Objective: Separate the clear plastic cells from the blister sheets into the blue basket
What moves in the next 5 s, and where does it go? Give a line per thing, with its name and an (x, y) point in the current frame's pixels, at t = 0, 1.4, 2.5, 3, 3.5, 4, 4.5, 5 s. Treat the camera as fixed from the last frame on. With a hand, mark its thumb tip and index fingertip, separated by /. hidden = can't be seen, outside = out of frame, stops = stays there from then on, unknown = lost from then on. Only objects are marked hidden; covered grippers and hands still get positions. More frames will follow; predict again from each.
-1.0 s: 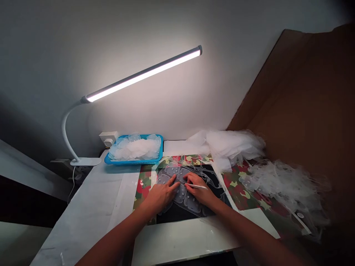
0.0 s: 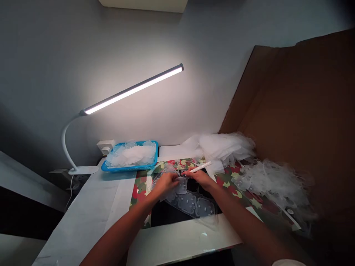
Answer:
white pen-shaped tool: (200, 168) (175, 179) (190, 179) (184, 167) (213, 179) (236, 192) (244, 199) (228, 196)
bunch of clear plastic cells: (171, 194) hidden (155, 196) (159, 195) (146, 170) (131, 147) hidden hidden
left hand: (178, 183)/(178, 184) (157, 194)/(164, 181) (169, 179)/(168, 188) (164, 182)/(162, 190) (152, 158)/(153, 162) (140, 138)/(135, 142) (133, 184)/(130, 182) (138, 154)/(135, 149)
right hand: (185, 172)/(190, 176) (166, 179)/(168, 181) (171, 180)/(175, 183) (174, 172)/(179, 174) (194, 176)/(198, 181) (212, 183)/(214, 190) (217, 189)/(218, 195) (208, 189)/(210, 194)

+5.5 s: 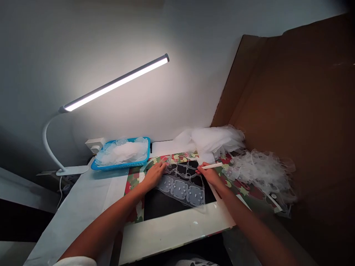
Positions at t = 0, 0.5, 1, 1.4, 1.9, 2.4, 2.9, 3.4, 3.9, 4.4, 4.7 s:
white pen-shaped tool: (211, 166) (215, 197) (209, 209) (216, 210) (232, 199) (217, 177) (216, 179) (200, 194) (195, 197) (192, 207) (230, 183)
clear plastic blister sheet: (181, 185) (175, 181) (174, 181) (174, 181) (174, 177) stops
bunch of clear plastic cells: hidden hidden hidden hidden (200, 194) (193, 197) (194, 203) hidden hidden hidden hidden
left hand: (165, 169)/(165, 169) (183, 208)/(190, 197) (182, 217)/(191, 204) (181, 218)/(190, 204) (199, 183)/(195, 191) (190, 193)/(192, 192) (189, 207)/(191, 216) (171, 205)/(180, 196) (169, 206)/(180, 195) (169, 210)/(179, 196) (173, 206)/(179, 196)
right hand: (198, 165)/(201, 168) (198, 192)/(201, 197) (195, 204)/(197, 208) (204, 192)/(201, 192) (207, 189)/(209, 196) (201, 181)/(201, 187) (202, 181)/(204, 185) (185, 193)/(188, 196) (181, 195)/(183, 198) (183, 191)/(181, 192) (208, 174)/(209, 180)

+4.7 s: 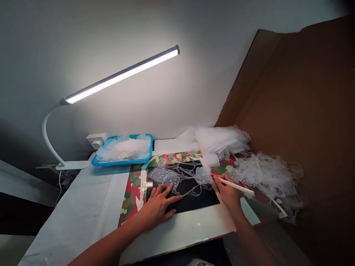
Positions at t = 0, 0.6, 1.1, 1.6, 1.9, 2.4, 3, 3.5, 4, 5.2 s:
white pen-shaped tool: (236, 186) (212, 173) (217, 172) (185, 188) (184, 189) (181, 198) (200, 192) (198, 172) (189, 176) (224, 174)
clear plastic blister sheet: (176, 177) (176, 178) (180, 179) (177, 179) (176, 178) (177, 177) (182, 175) (179, 176) (180, 179) (191, 182)
bunch of clear plastic cells: hidden (185, 189) (172, 207) hidden hidden hidden (166, 186) (175, 189) hidden hidden
left hand: (175, 206)/(181, 196) (186, 183)/(186, 186) (167, 196)/(173, 203) (165, 199)/(168, 188) (165, 199)/(169, 188) (163, 202)/(169, 189) (178, 177)/(173, 183) (172, 189)/(175, 195) (156, 187)/(164, 183) (158, 191)/(165, 185)
right hand: (212, 176)/(213, 182) (195, 177)/(199, 181) (200, 173)/(203, 177) (174, 187)/(176, 191) (173, 187)/(175, 191) (175, 183)/(172, 186) (182, 185)/(185, 191) (184, 174)/(189, 178) (177, 175)/(179, 178) (201, 164)/(203, 170)

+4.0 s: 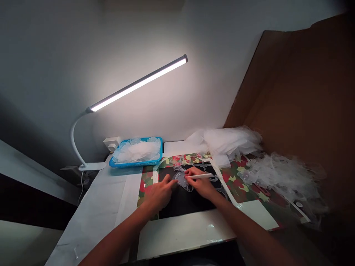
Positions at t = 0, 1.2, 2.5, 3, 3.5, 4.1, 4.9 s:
white pen-shaped tool: (200, 177) (236, 175) (289, 177) (310, 144) (269, 136) (233, 129) (221, 186)
clear plastic blister sheet: (191, 180) (202, 182) (214, 179) hidden hidden hidden hidden
clear plastic blister sheet: hidden hidden hidden hidden hidden (217, 136) (190, 193)
bunch of clear plastic cells: hidden hidden (157, 166) (169, 155) (138, 143) hidden hidden
left hand: (169, 187)/(175, 183) (170, 191)/(176, 186) (158, 159)/(157, 164) (168, 150)/(168, 153) (145, 136)/(144, 136) (161, 136)/(158, 136) (177, 177)/(179, 169)
right hand: (188, 176)/(190, 178) (212, 165)/(214, 170) (252, 164)/(255, 167) (287, 141)/(299, 148) unknown

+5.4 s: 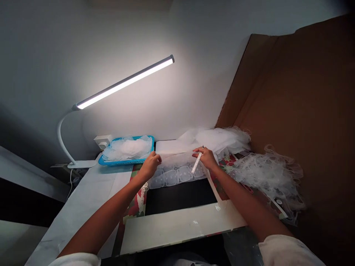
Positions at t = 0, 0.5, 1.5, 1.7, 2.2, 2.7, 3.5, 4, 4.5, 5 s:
white pen-shaped tool: (196, 163) (250, 237) (199, 171) (198, 156) (220, 208) (237, 249) (218, 185) (215, 187) (231, 182) (215, 189)
clear plastic blister sheet: (176, 169) (179, 197) (180, 197) (180, 181) (178, 186) (176, 191) (178, 205) stops
left hand: (162, 162)/(162, 163) (151, 239)/(157, 231) (159, 165)/(164, 162) (158, 151)/(165, 146) (156, 191)/(161, 184) unknown
right hand: (193, 155)/(192, 153) (228, 232)/(221, 226) (197, 165)/(196, 162) (197, 151)/(197, 147) (208, 196)/(203, 186) (208, 230)/(207, 225) (201, 185)/(205, 188) (201, 187)/(204, 191) (214, 173)/(214, 177) (200, 186)/(202, 190)

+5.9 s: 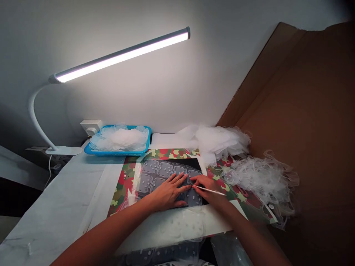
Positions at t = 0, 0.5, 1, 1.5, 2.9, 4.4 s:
white pen-shaped tool: (210, 191) (205, 191) (206, 195) (236, 190) (213, 162) (199, 182)
single clear plastic cell: hidden hidden hidden (204, 174) (169, 166) hidden
right hand: (194, 185)/(194, 188) (191, 186)/(192, 188) (192, 185)/(191, 187) (215, 175)/(214, 179) (201, 163)/(206, 168) (186, 180)/(187, 184)

